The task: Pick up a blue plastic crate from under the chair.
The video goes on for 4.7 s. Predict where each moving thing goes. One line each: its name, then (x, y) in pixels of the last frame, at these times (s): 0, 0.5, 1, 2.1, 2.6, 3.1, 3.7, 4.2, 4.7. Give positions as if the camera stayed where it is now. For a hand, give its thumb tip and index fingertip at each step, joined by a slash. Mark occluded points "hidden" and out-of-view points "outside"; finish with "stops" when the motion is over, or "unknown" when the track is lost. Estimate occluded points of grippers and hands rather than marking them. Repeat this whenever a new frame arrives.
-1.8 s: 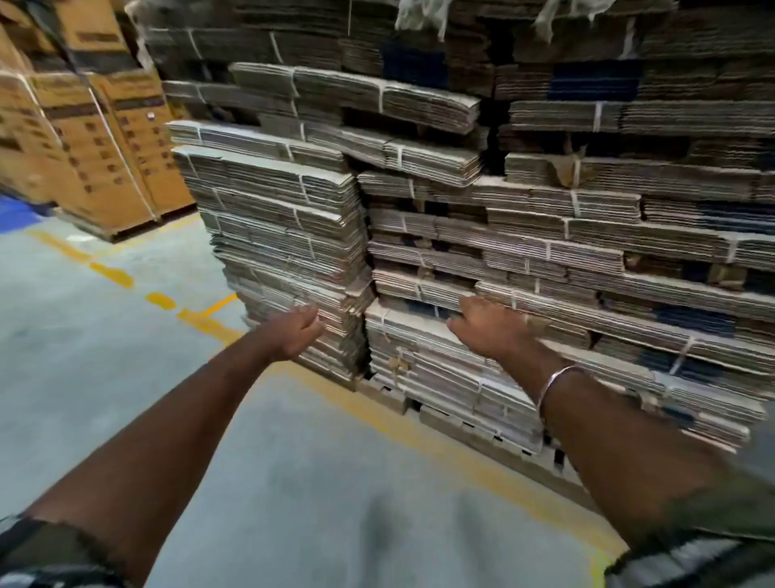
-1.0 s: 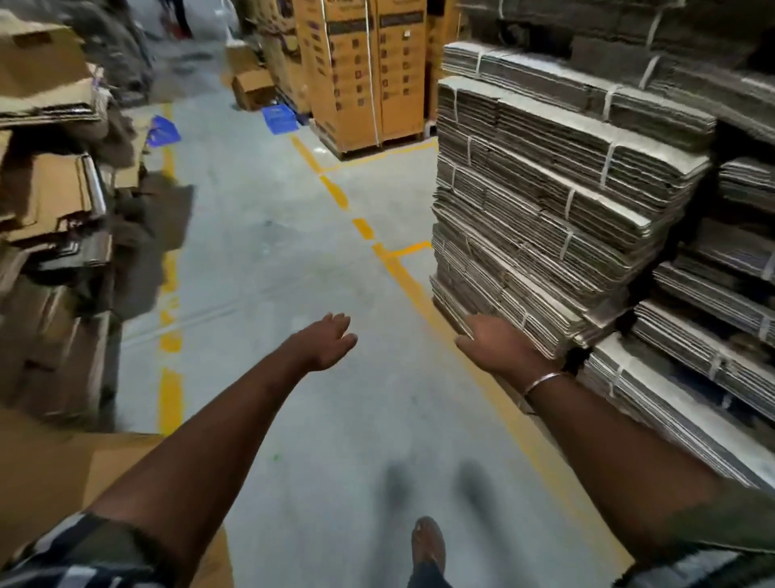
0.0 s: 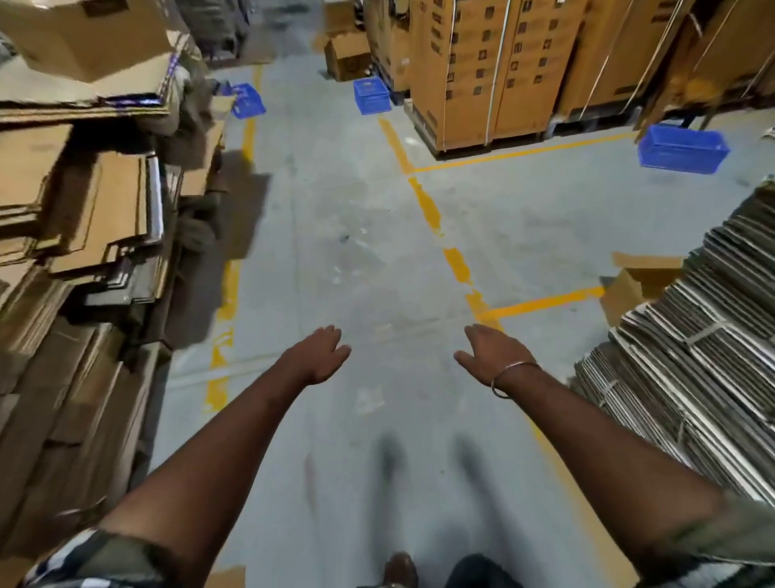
left hand: (346, 346)/(335, 338) (373, 219)/(364, 214) (431, 156)/(427, 152) (558, 103)/(556, 103) (598, 83)/(595, 86) (653, 73)/(648, 77) (684, 71)/(675, 76) (702, 71)/(691, 75) (679, 121)/(666, 123)
right hand: (459, 352)/(472, 339) (445, 227)/(455, 221) (480, 166)/(490, 164) (601, 122)/(612, 127) (642, 98)/(656, 101) (698, 95)/(708, 101) (734, 78)/(743, 82) (751, 79)/(754, 84) (734, 128)/(735, 132)

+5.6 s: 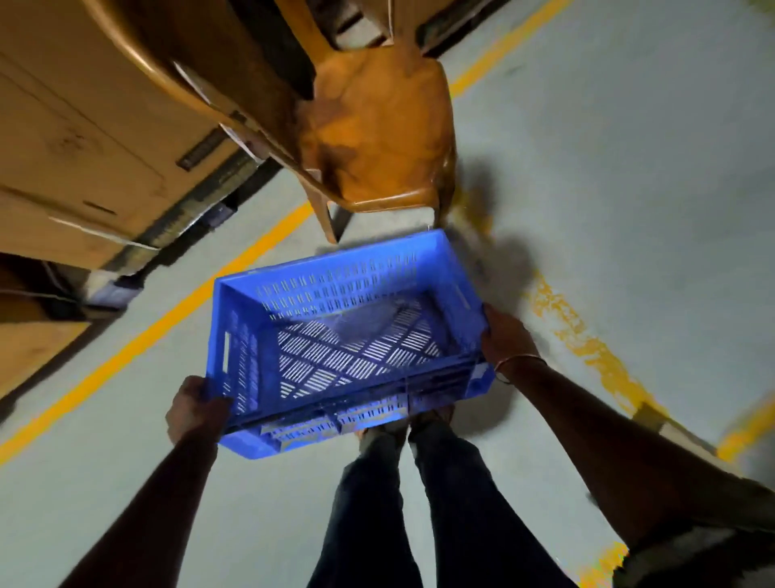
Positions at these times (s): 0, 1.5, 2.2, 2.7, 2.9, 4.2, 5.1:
blue plastic crate: (349, 343) outside outside outside outside hidden hidden
left hand: (228, 403)/(216, 393) outside outside outside outside unknown
right hand: (487, 335)/(484, 311) outside outside outside outside unknown

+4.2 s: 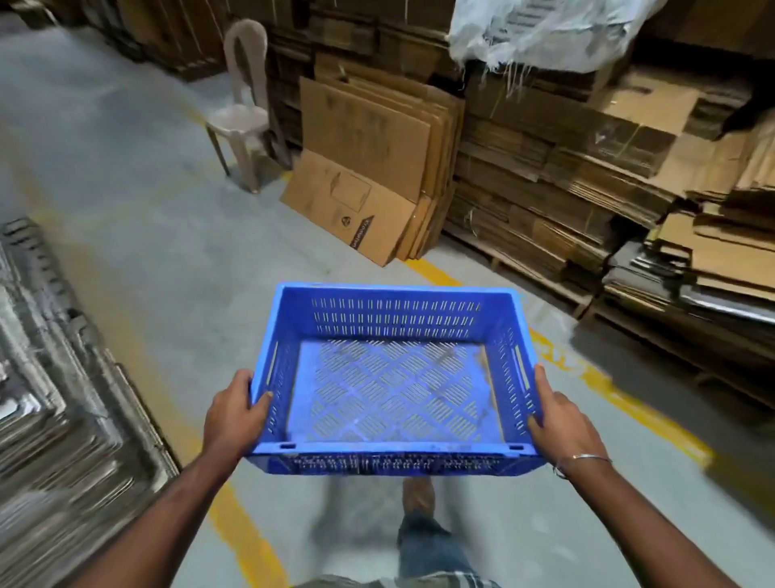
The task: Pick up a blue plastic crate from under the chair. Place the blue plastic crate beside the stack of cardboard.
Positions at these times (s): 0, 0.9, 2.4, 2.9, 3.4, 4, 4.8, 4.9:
blue plastic crate: (395, 378) (290, 255) (169, 266) (197, 291) (171, 340) (172, 341) (164, 340) (164, 340)
left hand: (268, 398)/(253, 395) (187, 204)/(177, 203) (89, 181)/(97, 186) (140, 238)/(141, 238) (150, 285)/(152, 285) (158, 281)/(158, 291) (116, 170)/(107, 180) (113, 155)/(104, 166)
right hand: (533, 419)/(542, 364) (332, 159)/(329, 133) (123, 130)/(102, 130) (120, 188)/(119, 187) (129, 233)/(125, 235) (131, 235)/(124, 237) (92, 152)/(84, 157) (90, 140)/(79, 145)

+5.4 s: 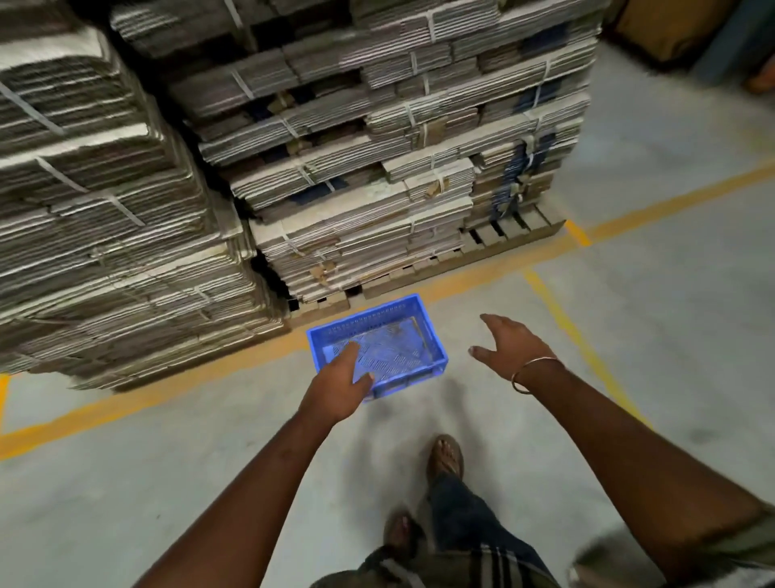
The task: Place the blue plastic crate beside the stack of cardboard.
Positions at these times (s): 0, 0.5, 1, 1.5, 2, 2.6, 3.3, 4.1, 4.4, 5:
left hand: (371, 374)/(357, 344) (479, 315)/(471, 272) (683, 295)/(670, 251) (734, 252)/(719, 216) (742, 168)/(736, 145) outside/(763, 102) (717, 40)/(686, 46) outside outside outside
right hand: (471, 350)/(485, 315) (591, 346)/(621, 308) outside outside outside outside outside outside outside outside

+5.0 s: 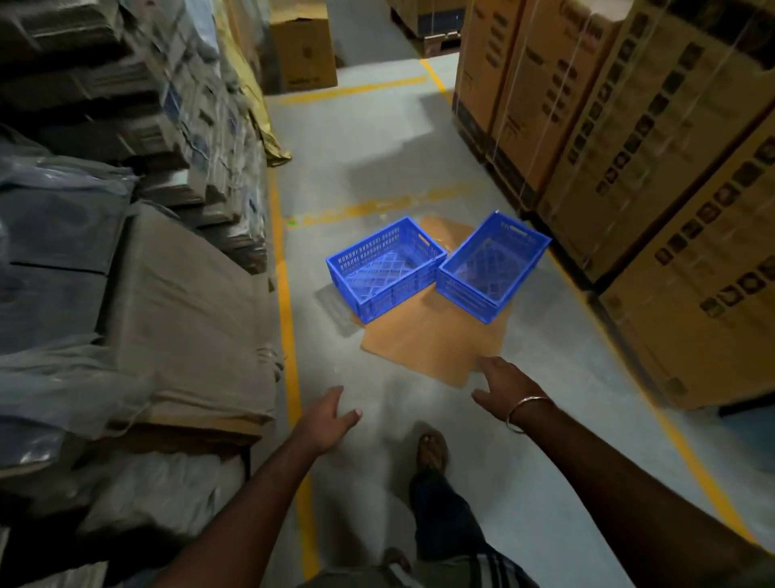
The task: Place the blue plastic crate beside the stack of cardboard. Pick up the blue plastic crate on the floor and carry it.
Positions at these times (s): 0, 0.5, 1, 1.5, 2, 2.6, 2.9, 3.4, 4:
blue plastic crate: (385, 268) (385, 268) (385, 268) (380, 263) (377, 272) (361, 246) (384, 214) (453, 196) (580, 244)
left hand: (359, 410)/(340, 387) (354, 297)/(337, 292) (367, 259)/(354, 262) (365, 289)/(348, 291) (357, 289)/(348, 292) (321, 255)/(308, 260) (325, 224)/(313, 225) (371, 172)/(362, 171) (495, 176)/(487, 168)
right hand: (474, 394)/(478, 360) (446, 274)/(445, 263) (432, 244)/(431, 236) (432, 255)/(433, 244) (436, 245)/(431, 233) (436, 211)/(428, 198) (475, 184)/(470, 166) (540, 212)/(555, 192) (670, 339)/(714, 338)

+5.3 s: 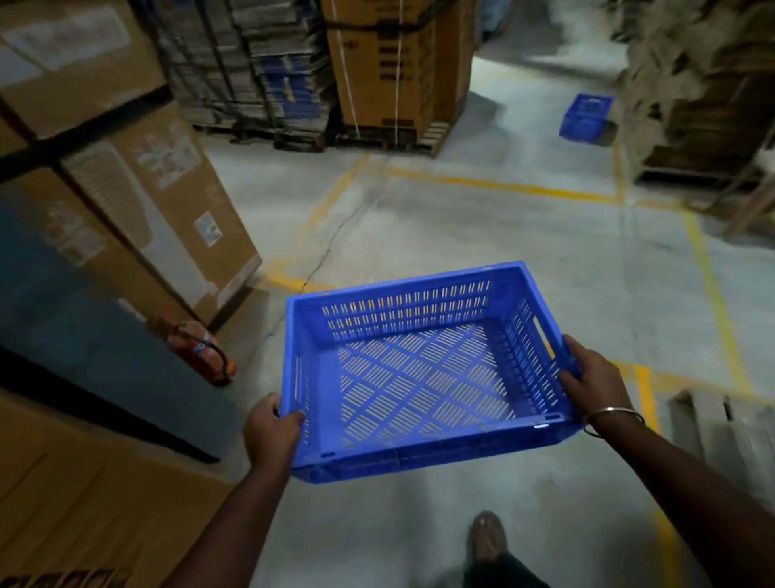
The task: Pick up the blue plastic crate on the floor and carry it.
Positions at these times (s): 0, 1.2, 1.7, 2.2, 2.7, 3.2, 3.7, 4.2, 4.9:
blue plastic crate: (424, 372) (567, 195) (626, 144) (701, 109) outside outside outside outside outside
left hand: (301, 417)/(286, 422) (480, 196)/(472, 194) (554, 132)/(544, 135) (632, 95)/(622, 98) (725, 68)/(718, 71) outside outside outside outside
right hand: (564, 379)/(567, 339) (661, 215)/(675, 198) (707, 176)/(728, 159) (774, 141)/outside outside outside outside outside outside

